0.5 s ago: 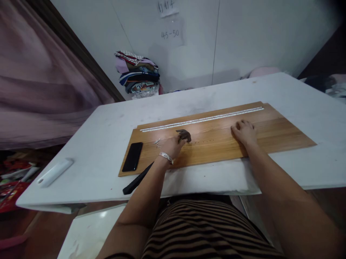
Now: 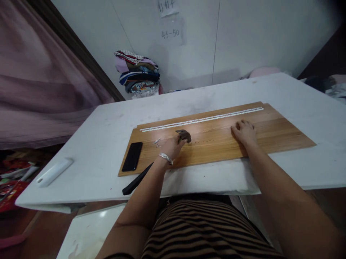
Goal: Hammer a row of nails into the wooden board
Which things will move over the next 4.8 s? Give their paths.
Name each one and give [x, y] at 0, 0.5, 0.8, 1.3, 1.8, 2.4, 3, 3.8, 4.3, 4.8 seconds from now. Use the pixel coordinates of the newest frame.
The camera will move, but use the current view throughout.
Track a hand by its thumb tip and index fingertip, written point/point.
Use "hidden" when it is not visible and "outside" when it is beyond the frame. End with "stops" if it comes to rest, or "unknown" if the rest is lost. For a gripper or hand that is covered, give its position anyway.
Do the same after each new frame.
claw hammer with black and yellow handle: [182, 136] [181, 133] [180, 131] [191, 139] [208, 138] [202, 138] [203, 135] [199, 133] stops
right hand: [233, 126]/[233, 128] [233, 126]/[233, 129] [233, 126]/[234, 127] [192, 134]/[190, 126] [202, 144]/[204, 142] [202, 147]/[198, 142] [205, 143]/[204, 143] [200, 137]/[205, 140] stops

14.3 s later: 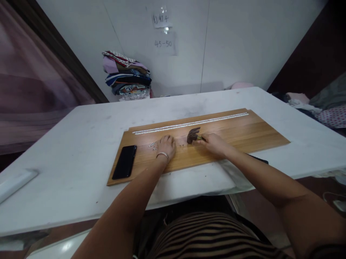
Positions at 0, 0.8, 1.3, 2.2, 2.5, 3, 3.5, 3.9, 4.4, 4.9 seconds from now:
left hand: [173, 142]/[174, 140] [173, 142]/[174, 140] [173, 142]/[175, 140] [173, 141]/[175, 141] [173, 141]/[175, 141] [174, 141]/[176, 141] [175, 141]/[176, 141] [176, 141]/[177, 141] [177, 143]/[179, 142] [178, 143]/[181, 142]
right hand: [197, 140]/[201, 143] [195, 141]/[199, 143] [196, 142]/[199, 144] [195, 141]/[198, 143] [195, 141]/[199, 143] [196, 141]/[199, 144] [198, 141]/[201, 145] [201, 139]/[207, 143] [200, 142]/[207, 145] [202, 144]/[208, 148]

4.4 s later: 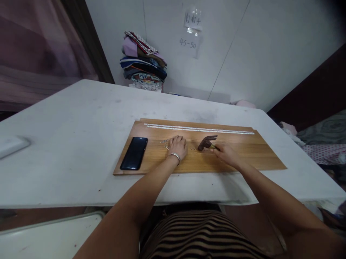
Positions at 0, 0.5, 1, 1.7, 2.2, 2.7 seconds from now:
claw hammer with black and yellow handle: [209, 145] [210, 147] [210, 146] [214, 155] [199, 148] [186, 142]
left hand: [185, 144]/[186, 144] [186, 145]/[188, 145] [187, 144]/[189, 145] [203, 146]/[205, 143] unknown
right hand: [210, 149]/[215, 154] [211, 152]/[216, 156] [210, 152]/[216, 157] [209, 140]/[206, 145] [209, 152]/[203, 150] [239, 145]/[238, 145]

